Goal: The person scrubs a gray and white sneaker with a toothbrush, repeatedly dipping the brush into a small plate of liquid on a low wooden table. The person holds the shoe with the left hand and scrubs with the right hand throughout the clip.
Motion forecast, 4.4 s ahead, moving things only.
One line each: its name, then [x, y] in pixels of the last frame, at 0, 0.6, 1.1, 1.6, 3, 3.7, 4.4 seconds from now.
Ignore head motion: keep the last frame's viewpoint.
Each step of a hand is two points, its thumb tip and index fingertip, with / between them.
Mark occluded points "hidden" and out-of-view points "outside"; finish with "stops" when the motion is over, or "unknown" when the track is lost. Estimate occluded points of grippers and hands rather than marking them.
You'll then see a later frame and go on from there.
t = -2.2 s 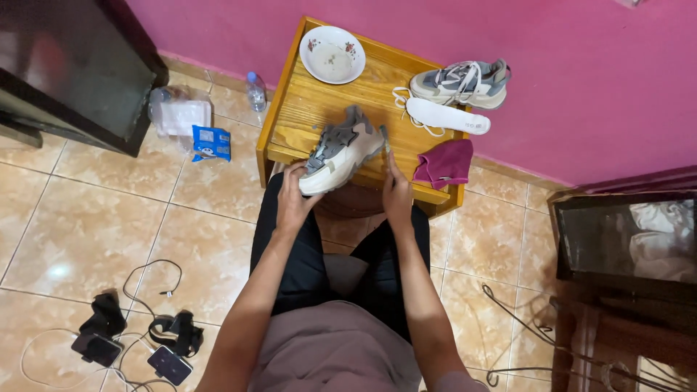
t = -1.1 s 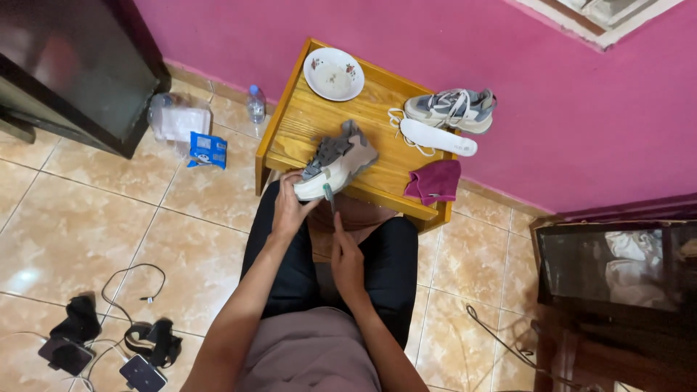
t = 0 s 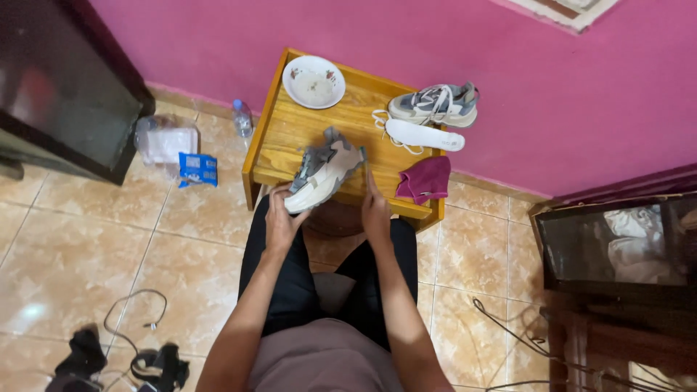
toothbrush: [367, 169] [333, 215] [317, 225] [360, 179] [308, 224] [360, 183] [333, 208]
right hand: [370, 193]/[372, 169] [335, 243]/[336, 216] [322, 246]/[319, 221] [358, 191]/[362, 168] [323, 257]/[314, 232] [360, 201]/[366, 173] [337, 237]/[338, 211]

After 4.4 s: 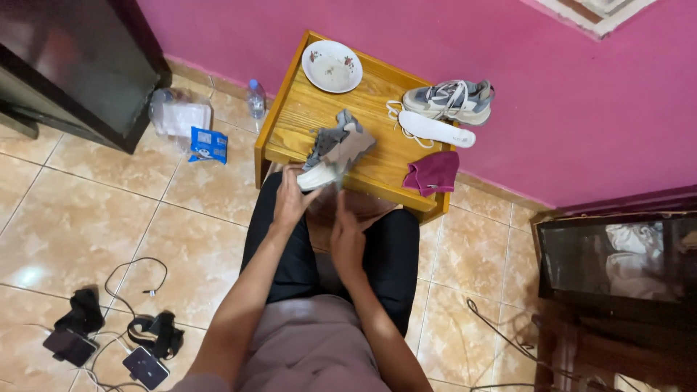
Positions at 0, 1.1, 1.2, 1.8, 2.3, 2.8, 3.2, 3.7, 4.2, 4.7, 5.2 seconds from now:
toothbrush: [340, 188] [350, 179] [354, 179] [359, 183] [350, 190] [371, 169] [341, 186] [335, 200] [329, 204] [380, 154] [374, 160]
right hand: [340, 218]/[344, 192] [348, 211]/[352, 185] [357, 211]/[360, 183] [357, 213]/[364, 188] [350, 217]/[355, 194] [370, 182]/[374, 164] [343, 215]/[344, 191] [336, 228]/[339, 203] [336, 227]/[333, 202] [378, 175]/[381, 156] [372, 178]/[377, 157]

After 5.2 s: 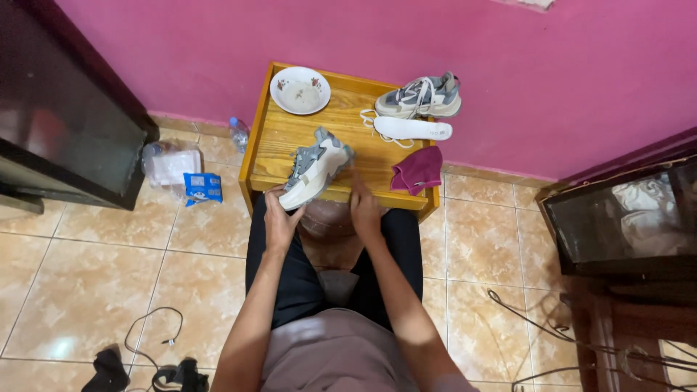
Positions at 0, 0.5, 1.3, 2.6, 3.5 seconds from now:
toothbrush: [354, 171] [334, 196] [340, 186] [325, 206] [349, 178]
right hand: [355, 189]/[356, 168] [339, 227]/[341, 200] [345, 211]/[343, 188] [331, 233]/[330, 207] [347, 193]/[353, 166]

